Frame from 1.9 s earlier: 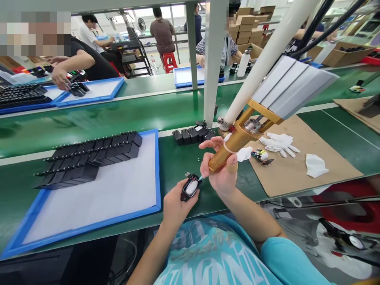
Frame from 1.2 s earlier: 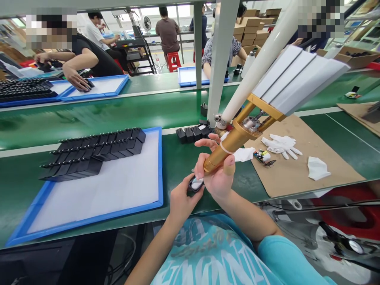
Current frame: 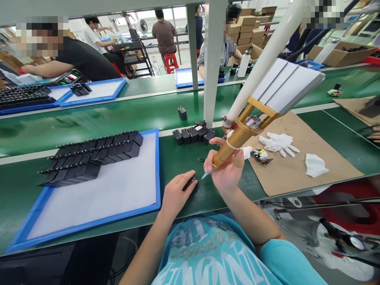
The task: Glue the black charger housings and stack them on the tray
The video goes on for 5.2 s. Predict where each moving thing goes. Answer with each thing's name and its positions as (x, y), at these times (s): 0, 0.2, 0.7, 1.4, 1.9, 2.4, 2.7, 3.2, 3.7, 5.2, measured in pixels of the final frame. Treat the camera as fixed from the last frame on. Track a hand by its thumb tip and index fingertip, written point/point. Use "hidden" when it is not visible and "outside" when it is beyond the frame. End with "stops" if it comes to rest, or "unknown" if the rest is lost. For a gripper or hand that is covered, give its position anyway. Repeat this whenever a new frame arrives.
gold glue dispenser gun: (241, 135) (241, 135) (247, 135) (248, 128) (248, 128) (245, 131) (247, 130) (246, 130) (235, 134) (229, 139)
black charger housing: (189, 182) (191, 181) (191, 185) (139, 173) (97, 156) (102, 168) stops
black charger housing: (182, 114) (182, 114) (182, 114) (182, 114) (182, 114) (140, 112) (165, 131) (187, 180) (190, 183) (193, 185)
left hand: (195, 181)/(196, 172) (195, 179)/(196, 173) (187, 172)/(189, 170) (140, 169)/(136, 163) (112, 149)/(101, 138) (153, 120)/(144, 112) (169, 147)/(168, 133) (187, 185)/(187, 170) (194, 187)/(190, 177) (197, 186)/(192, 175)
right hand: (242, 147)/(225, 143) (243, 148)/(226, 143) (249, 147)/(236, 140) (244, 141)/(233, 130) (246, 141)/(235, 131) (244, 144)/(234, 135) (244, 145)/(236, 136) (241, 146)/(234, 137) (229, 151)/(213, 138) (226, 158)/(205, 141)

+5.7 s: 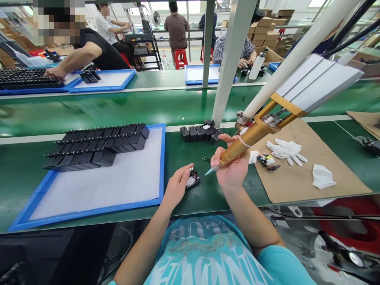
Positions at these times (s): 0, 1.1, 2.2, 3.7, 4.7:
gold glue dispenser gun: (252, 135) (259, 135) (267, 132) (262, 131) (246, 136)
black charger housing: (192, 179) (198, 179) (105, 156) (116, 157) (116, 157)
black charger housing: (185, 134) (185, 134) (185, 134) (191, 182) (192, 181)
left hand: (188, 172)/(193, 166) (200, 182)/(201, 174) (124, 154)/(118, 145) (196, 183)/(196, 168) (197, 185)/(192, 175)
right hand: (245, 142)/(232, 140) (252, 143)/(241, 141) (261, 141)/(244, 138) (259, 142)/(246, 141) (244, 145)/(221, 138)

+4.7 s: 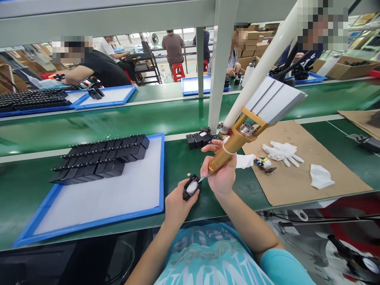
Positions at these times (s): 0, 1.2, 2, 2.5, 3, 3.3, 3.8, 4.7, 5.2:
gold glue dispenser gun: (235, 141) (229, 143) (242, 140) (247, 141) (252, 138) (254, 135) stops
black charger housing: (191, 187) (191, 189) (194, 186) (198, 184) (185, 185) (176, 190) (163, 191) (190, 183) (183, 179)
left hand: (196, 191)/(190, 181) (200, 189)/(193, 180) (198, 186)/(199, 178) (200, 185)/(199, 178) (178, 174)/(188, 171) (170, 178)/(180, 173) (154, 184)/(165, 173) (192, 183)/(187, 178) (177, 177)/(182, 171)
right hand: (234, 149)/(213, 144) (225, 153)/(205, 151) (242, 150)/(227, 150) (246, 151)/(233, 148) (254, 149)/(241, 145) (256, 145)/(245, 142) (255, 145)/(246, 142) stops

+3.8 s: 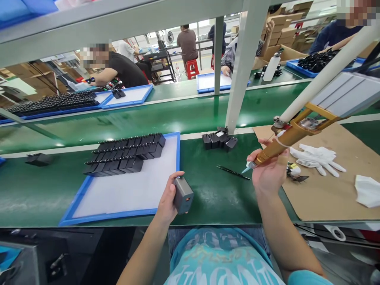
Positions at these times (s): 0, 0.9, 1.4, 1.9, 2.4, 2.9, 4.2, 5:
gold glue dispenser gun: (291, 136) (291, 140) (291, 139) (294, 138) (292, 140) (290, 137) (274, 144) (275, 145)
black charger housing: (183, 195) (207, 186) (201, 184) (203, 198) (143, 161) (145, 164) stops
black charger housing: (207, 141) (207, 141) (207, 141) (207, 141) (207, 141) (198, 139) (214, 183) (218, 194)
left hand: (172, 184)/(182, 174) (208, 185)/(203, 179) (194, 179)/(199, 173) (190, 196)/(203, 186) (148, 161)/(141, 155) (209, 147)/(203, 132) (217, 190)/(209, 175) (218, 200)/(216, 186)
right hand: (288, 150)/(274, 146) (289, 153)/(277, 148) (290, 153)/(277, 148) (291, 152)/(276, 148) (289, 154)/(273, 148) (286, 153)/(273, 149) (272, 158)/(251, 148) (270, 160)/(250, 148)

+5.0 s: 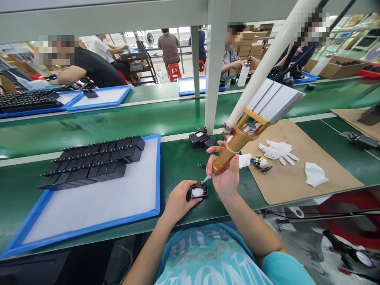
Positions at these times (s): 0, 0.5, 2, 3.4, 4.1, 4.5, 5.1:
gold glue dispenser gun: (238, 140) (233, 142) (227, 140) (237, 100) stops
black charger housing: (198, 192) (190, 187) (184, 182) (176, 186) (182, 191) (183, 191) (175, 195)
black tweezers: (202, 166) (202, 166) hidden (202, 186) (202, 191) (202, 188) (204, 173)
left hand: (199, 197)/(197, 184) (195, 192)/(189, 185) (192, 186)/(186, 179) (182, 193)/(177, 180) (184, 197)/(183, 186) (188, 200)/(185, 184) (180, 198)/(178, 188)
right hand: (236, 154)/(220, 144) (231, 156)/(210, 144) (230, 159)/(214, 148) (215, 184)/(207, 182) (210, 188)/(204, 187) (211, 187)/(203, 187) (208, 172)/(205, 171)

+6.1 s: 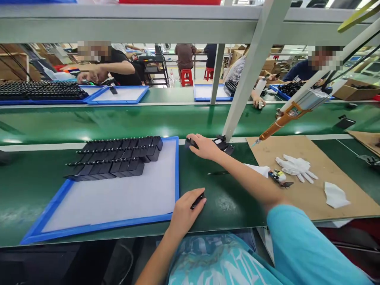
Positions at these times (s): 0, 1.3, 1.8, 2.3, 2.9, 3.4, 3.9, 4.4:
gold glue dispenser gun: (281, 122) (281, 122) (281, 122) (281, 122) (293, 125) hidden (291, 166) (298, 175)
black charger housing: (198, 200) (172, 180) (136, 163) (154, 167) stops
black charger housing: (191, 143) (234, 190) (228, 194) (217, 190) (221, 198) (221, 203) (218, 202) (220, 204)
left hand: (203, 199)/(206, 189) (168, 173)/(167, 165) (150, 162)/(148, 150) (222, 198)/(215, 177) (218, 195)/(223, 186) (213, 199)/(212, 191) (215, 209)/(213, 193) (219, 211)/(216, 194)
right hand: (191, 147)/(187, 138) (227, 189)/(224, 177) (223, 196)/(221, 177) unknown

